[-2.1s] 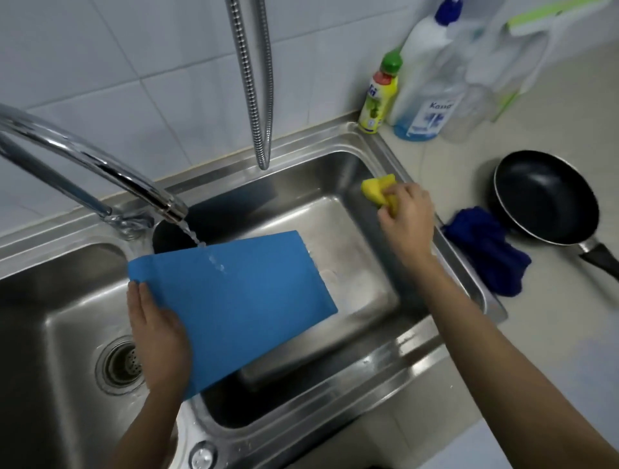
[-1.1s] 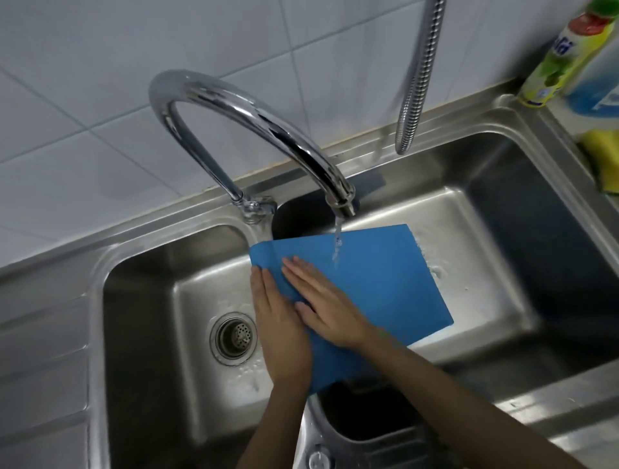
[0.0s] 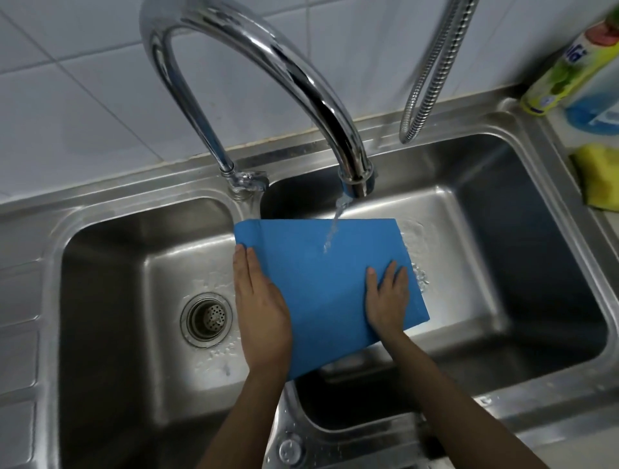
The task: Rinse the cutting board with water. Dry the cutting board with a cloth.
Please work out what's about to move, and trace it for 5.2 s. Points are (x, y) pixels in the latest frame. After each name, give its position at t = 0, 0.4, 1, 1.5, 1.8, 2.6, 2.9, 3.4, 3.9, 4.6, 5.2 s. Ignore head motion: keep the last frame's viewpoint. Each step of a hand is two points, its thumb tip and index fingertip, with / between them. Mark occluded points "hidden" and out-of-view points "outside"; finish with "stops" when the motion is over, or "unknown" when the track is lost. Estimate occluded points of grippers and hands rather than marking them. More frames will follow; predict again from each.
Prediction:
blue cutting board: (329, 288) (334, 286) (327, 285) (334, 292) (333, 295) (335, 297) (335, 298) (333, 289) (338, 285) (332, 294) (340, 296)
chrome faucet handle: (254, 181) (254, 181) (254, 181) (254, 181) (254, 181) (254, 181) (254, 181) (254, 181) (259, 171) (252, 169) (252, 169)
left hand: (261, 282)/(246, 250) (262, 280)/(245, 251) (258, 281)/(244, 248) (260, 279)/(244, 247) (253, 325)/(262, 281) (240, 355)/(277, 303) (274, 313)/(279, 295) (287, 318)/(287, 289) (288, 315)/(285, 287) (289, 321)/(276, 297) (296, 320)/(282, 296)
right hand: (372, 271)/(397, 265) (283, 255)/(314, 218) (349, 283)/(376, 270) (356, 387)/(372, 336) (340, 400)/(349, 342) (314, 350)/(331, 301) (279, 298)/(300, 250) (366, 212)/(363, 204) (249, 184)/(265, 177) (510, 288)/(514, 266) outside

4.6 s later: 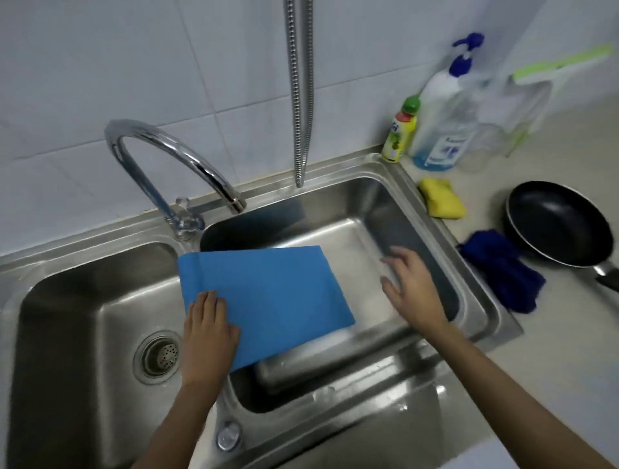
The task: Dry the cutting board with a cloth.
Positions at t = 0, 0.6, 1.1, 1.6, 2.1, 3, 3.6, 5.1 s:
dark blue cloth: (503, 269) (476, 266) (241, 316) (233, 305) (238, 301) (240, 291) (310, 278) (295, 263)
left hand: (227, 325)/(218, 311) (232, 323)/(223, 309) (216, 322)/(219, 299) (224, 308)/(211, 285) (217, 302)/(205, 279) (220, 300)/(207, 281) (219, 305)/(207, 280) (215, 304)/(207, 278)
right hand: (387, 278)/(388, 262) (470, 281)/(487, 268) (227, 317)/(251, 320) (232, 314)/(236, 295) (238, 312)/(239, 295) (235, 298)/(244, 279) (310, 271)/(322, 266) (293, 251)/(301, 241)

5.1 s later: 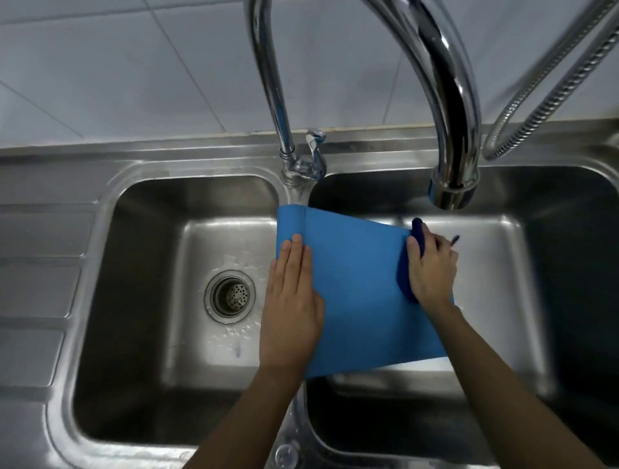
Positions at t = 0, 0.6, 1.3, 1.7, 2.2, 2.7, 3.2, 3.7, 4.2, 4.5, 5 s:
blue cutting board: (360, 294) (367, 294) (362, 289) (361, 293) (361, 294) (359, 290) (360, 290) (364, 303) (364, 306) (345, 334) (446, 337)
dark blue cloth: (414, 259) (373, 306) (365, 329) (431, 322) (378, 270) (343, 241) (433, 280) (382, 343) (428, 355) (454, 369) (586, 438)
left hand: (306, 285)/(303, 246) (309, 284)/(304, 247) (306, 284)/(302, 247) (305, 283)/(302, 246) (306, 283)/(303, 247) (303, 283)/(302, 244) (304, 282)/(302, 244) (317, 302)/(313, 261) (279, 316)/(318, 298) (290, 374)/(323, 335) (536, 342)/(472, 311)
right hand: (412, 238)/(423, 226) (361, 301)/(373, 273) (351, 343)/(381, 287) (422, 326)/(445, 295) (372, 282)/(388, 243) (336, 254)/(349, 210) (425, 281)/(447, 264) (376, 374)/(379, 321) (423, 374)/(440, 340) (450, 374)/(462, 350) (586, 440)/(616, 419)

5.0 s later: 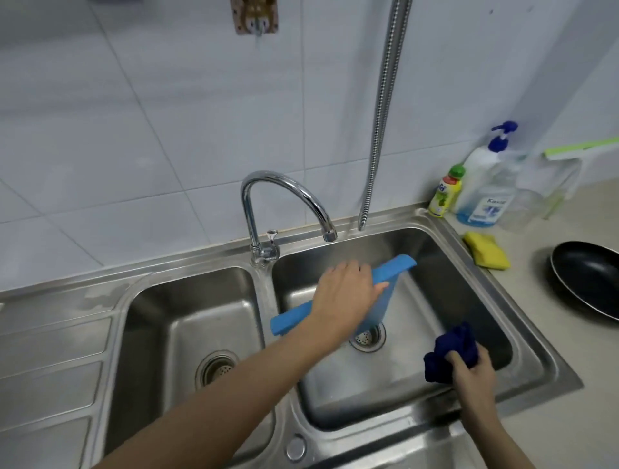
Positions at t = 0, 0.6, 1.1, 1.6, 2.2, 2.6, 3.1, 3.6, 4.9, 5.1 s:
blue cutting board: (353, 300) (317, 353) (326, 345) (327, 340) (332, 336) (327, 335) (328, 337) (321, 330) (321, 334) (322, 336)
dark blue cloth: (451, 354) (344, 371) (306, 368) (311, 356) (339, 348) (316, 343) (351, 346) (314, 310) (364, 309) (354, 328)
left hand: (383, 287)/(358, 284) (256, 315)/(263, 337) (270, 317)/(265, 320) (278, 326)/(281, 302) (287, 327)/(280, 332) (287, 325)/(280, 331) (287, 326)/(281, 332) (280, 322)/(275, 328) stops
right hand: (449, 353)/(458, 338) (342, 386)/(344, 347) (303, 371)/(299, 348) (305, 355)/(308, 340) (334, 340)/(339, 322) (308, 367)/(309, 328) (345, 354)/(354, 333) (314, 324)/(313, 304) (366, 312)/(374, 304) (353, 333)/(362, 322)

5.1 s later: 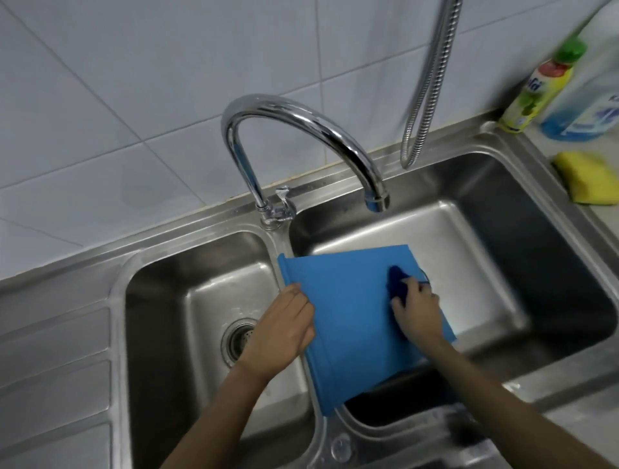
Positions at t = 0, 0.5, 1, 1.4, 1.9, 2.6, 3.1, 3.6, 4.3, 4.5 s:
blue cutting board: (365, 319) (376, 315) (369, 323) (371, 322) (366, 321) (367, 317) (368, 318) (363, 317) (374, 317) (378, 319)
dark blue cloth: (399, 290) (375, 310) (432, 320) (351, 368) (436, 316) (411, 276) (327, 263) (408, 316) (410, 292) (425, 299)
left hand: (307, 312)/(307, 316) (323, 309)/(318, 317) (317, 318)/(312, 321) (314, 318)/(309, 323) (314, 316)/(311, 317) (317, 313)/(313, 314) (314, 315)/(310, 316) (312, 315)/(309, 315) (317, 312)/(313, 312) (317, 311)/(311, 316)
right hand: (397, 298)/(407, 282) (371, 335)/(365, 307) (425, 325)/(432, 307) (336, 373)/(334, 339) (432, 311)/(441, 295) (410, 278)/(416, 263) (329, 275)/(324, 250) (398, 314)/(408, 294) (400, 292)/(410, 271) (416, 291)/(426, 273)

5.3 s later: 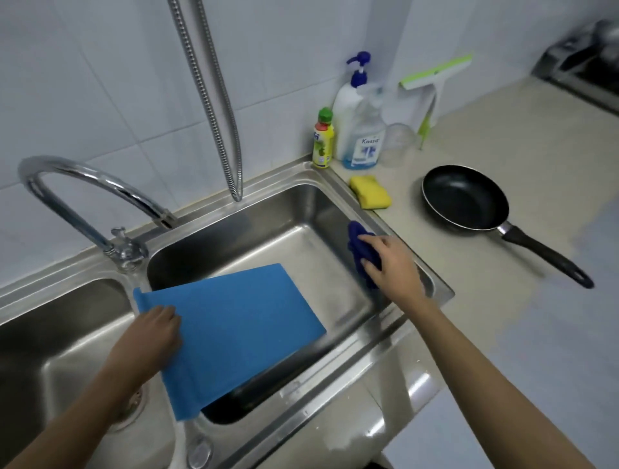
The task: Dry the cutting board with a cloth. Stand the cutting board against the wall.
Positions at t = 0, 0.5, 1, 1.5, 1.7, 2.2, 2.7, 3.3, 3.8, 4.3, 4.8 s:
blue cutting board: (232, 331) (235, 327) (233, 326) (233, 325) (221, 330) (227, 335) (367, 295) (611, 250) outside outside outside
dark blue cloth: (364, 253) (397, 217) (403, 224) (403, 224) (403, 224) (403, 224) (403, 224) (403, 224) (403, 224) hidden hidden
left hand: (175, 337)/(165, 342) (180, 333)/(173, 341) (172, 342)/(164, 350) (175, 345)/(161, 340) (159, 337)/(151, 337) (109, 370)/(109, 369) (267, 299)/(268, 302) (517, 211)/(503, 215) (605, 166)/(594, 173) (618, 112)/(612, 118) (606, 93)/(606, 94)
right hand: (365, 264)/(363, 238) (393, 240)/(399, 211) (239, 394)/(232, 343) (236, 382)/(231, 342) (232, 370)/(241, 335) (313, 300)/(320, 298) (464, 286)/(474, 284) outside outside outside outside

